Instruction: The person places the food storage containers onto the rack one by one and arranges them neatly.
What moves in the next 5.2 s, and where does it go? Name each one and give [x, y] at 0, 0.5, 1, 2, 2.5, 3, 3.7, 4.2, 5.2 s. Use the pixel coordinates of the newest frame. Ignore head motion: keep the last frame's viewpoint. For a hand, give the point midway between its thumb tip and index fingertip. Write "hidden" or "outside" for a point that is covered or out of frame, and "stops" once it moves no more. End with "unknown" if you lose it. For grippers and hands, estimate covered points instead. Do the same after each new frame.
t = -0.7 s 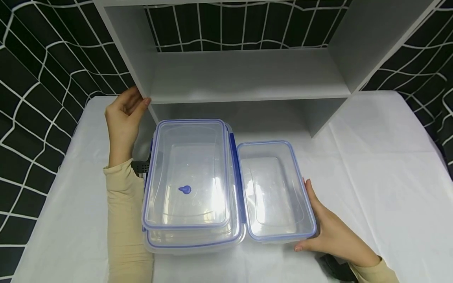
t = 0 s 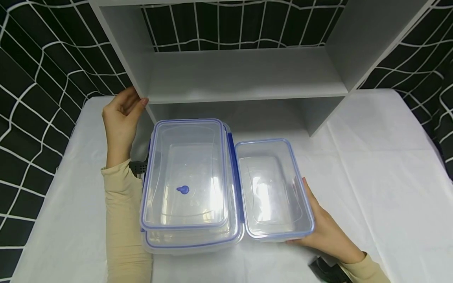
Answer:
small clear container with light blue rim: [273, 189] [274, 189] [274, 188] [280, 185] [282, 182] [278, 184] [277, 181] [276, 180] [290, 173]
right hand: [297, 204] [300, 204] [298, 204] [305, 200] [305, 198] [303, 199] [303, 196] [296, 197] [304, 193]

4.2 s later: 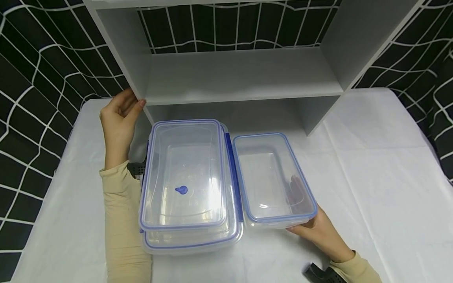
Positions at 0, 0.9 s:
small clear container with light blue rim: [273, 179] [287, 172]

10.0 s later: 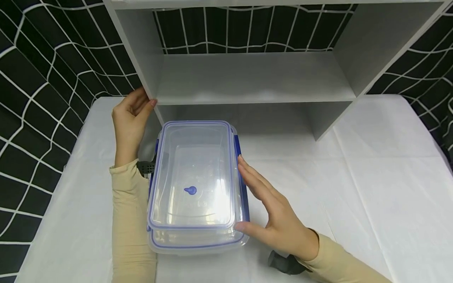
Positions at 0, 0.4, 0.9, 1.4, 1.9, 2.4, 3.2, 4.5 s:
medium clear container with blue lid vent: [193, 175] [194, 173] [201, 166] [201, 162] [202, 160] [201, 156] [203, 155] [235, 122]
right hand: [246, 190] [238, 195] [245, 182] [247, 177] [242, 177] [239, 173] [244, 169] [276, 149]

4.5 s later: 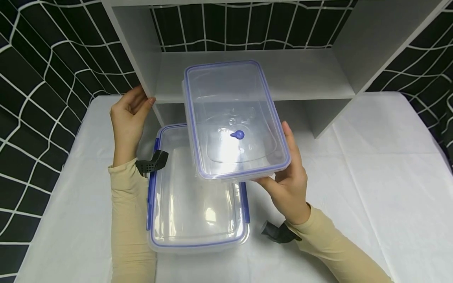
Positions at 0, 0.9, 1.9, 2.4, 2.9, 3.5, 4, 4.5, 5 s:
medium clear container with blue lid vent: [234, 120] [223, 89] [211, 69] [211, 69] [208, 67] [203, 62] [196, 60] [192, 56] [192, 55]
right hand: [275, 147] [261, 116] [246, 91] [248, 97] [242, 98] [236, 93] [229, 91] [225, 88] [226, 86]

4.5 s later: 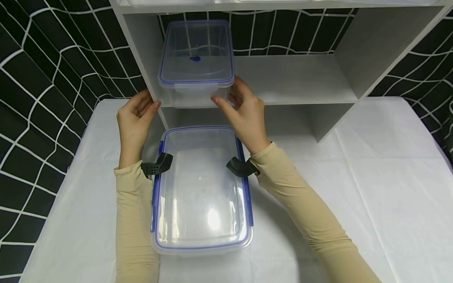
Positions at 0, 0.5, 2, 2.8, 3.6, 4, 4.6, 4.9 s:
right hand: [229, 92] [230, 90] [226, 94] [243, 124] [244, 167] [247, 176] [247, 193] [248, 210]

